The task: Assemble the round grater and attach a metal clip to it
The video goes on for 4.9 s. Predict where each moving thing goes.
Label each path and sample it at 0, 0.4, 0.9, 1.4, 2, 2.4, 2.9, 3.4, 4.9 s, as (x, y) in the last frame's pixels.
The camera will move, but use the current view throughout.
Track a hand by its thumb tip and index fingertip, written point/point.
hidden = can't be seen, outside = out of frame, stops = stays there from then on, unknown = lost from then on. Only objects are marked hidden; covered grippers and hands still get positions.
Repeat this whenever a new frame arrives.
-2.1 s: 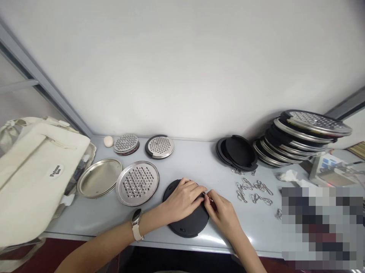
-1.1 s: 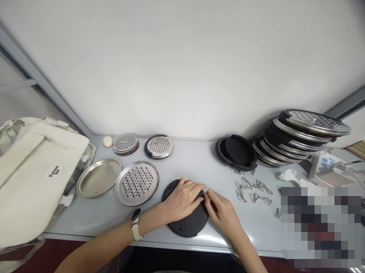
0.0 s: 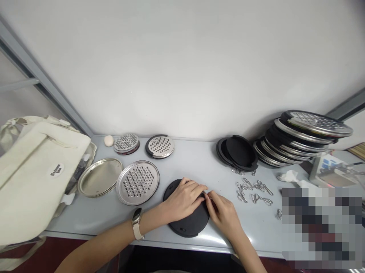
round grater with black cover: (186, 208) (186, 208) (186, 208) (186, 208) (186, 208) (186, 208) (185, 206) (185, 205) (194, 184)
small metal clip: (205, 193) (206, 193) (204, 192) (204, 191) (208, 192) (207, 187) (204, 188) (211, 185) (211, 186)
left hand: (204, 197)/(209, 192) (204, 196)/(209, 190) (202, 196)/(207, 190) (202, 195)/(208, 193) (202, 194)/(208, 191) (202, 197)/(208, 194) (180, 240)/(185, 208) (180, 240)/(187, 210) (186, 168)/(186, 167)
right hand: (207, 198)/(208, 205) (210, 196)/(210, 204) (206, 197)/(207, 204) (206, 197)/(207, 204) (213, 197)/(213, 203) (212, 193)/(207, 189) (209, 193)/(202, 190) (215, 190)/(209, 188) (217, 189)/(210, 186)

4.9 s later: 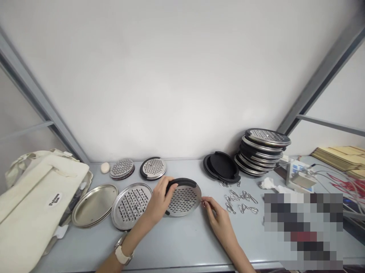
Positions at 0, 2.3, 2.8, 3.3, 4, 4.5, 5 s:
round grater with black cover: (182, 197) (153, 164) stops
small metal clip: (202, 202) (219, 204) stops
round metal tray: (95, 206) (95, 206) (97, 204) (83, 186) (186, 219) (184, 218) (183, 219)
left hand: (174, 184)/(175, 183) (93, 202)/(89, 197) (73, 205)/(77, 197) (88, 183)/(90, 183) (141, 171)/(141, 173) (125, 172)/(124, 172) (122, 172)/(122, 174)

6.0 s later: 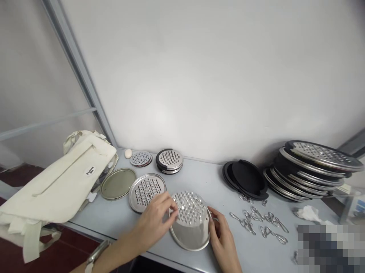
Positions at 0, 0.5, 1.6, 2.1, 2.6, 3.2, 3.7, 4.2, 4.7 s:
perforated metal grater disc: (188, 209) (192, 219) (183, 213) (191, 217) (191, 216) (191, 221) (191, 221) (190, 214) (191, 216)
left hand: (174, 209)/(175, 214) (179, 224)/(180, 230) (172, 223)/(178, 230) (178, 218)/(178, 223) (178, 219)/(178, 223) (182, 230)/(181, 230) (188, 244)/(182, 213) (178, 224)/(188, 207) (182, 229)/(189, 208)
right hand: (209, 218)/(208, 209) (210, 218)/(209, 211) (210, 218)/(208, 212) (210, 219)/(207, 213) (208, 220)/(205, 214) (209, 219)/(208, 216) (210, 219)/(208, 217) (196, 204)/(189, 201) (196, 201)/(191, 203)

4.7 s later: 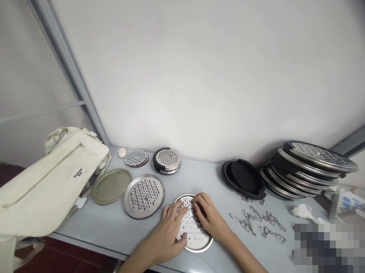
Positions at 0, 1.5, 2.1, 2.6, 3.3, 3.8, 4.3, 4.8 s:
perforated metal grater disc: (192, 219) (190, 232) (192, 231) stops
left hand: (183, 234)/(190, 211) (180, 223)/(191, 213) (179, 222)/(190, 214) (183, 222)/(191, 211) (184, 222)/(191, 208) (185, 221)/(191, 208) (184, 220)/(190, 207) (187, 222)/(193, 209)
right hand: (197, 204)/(191, 206) (195, 219)/(191, 210) (198, 216)/(192, 212) (197, 215)/(192, 209) (197, 207)/(195, 213) (197, 208)/(193, 214) (198, 206)/(191, 207) (197, 206)/(194, 207)

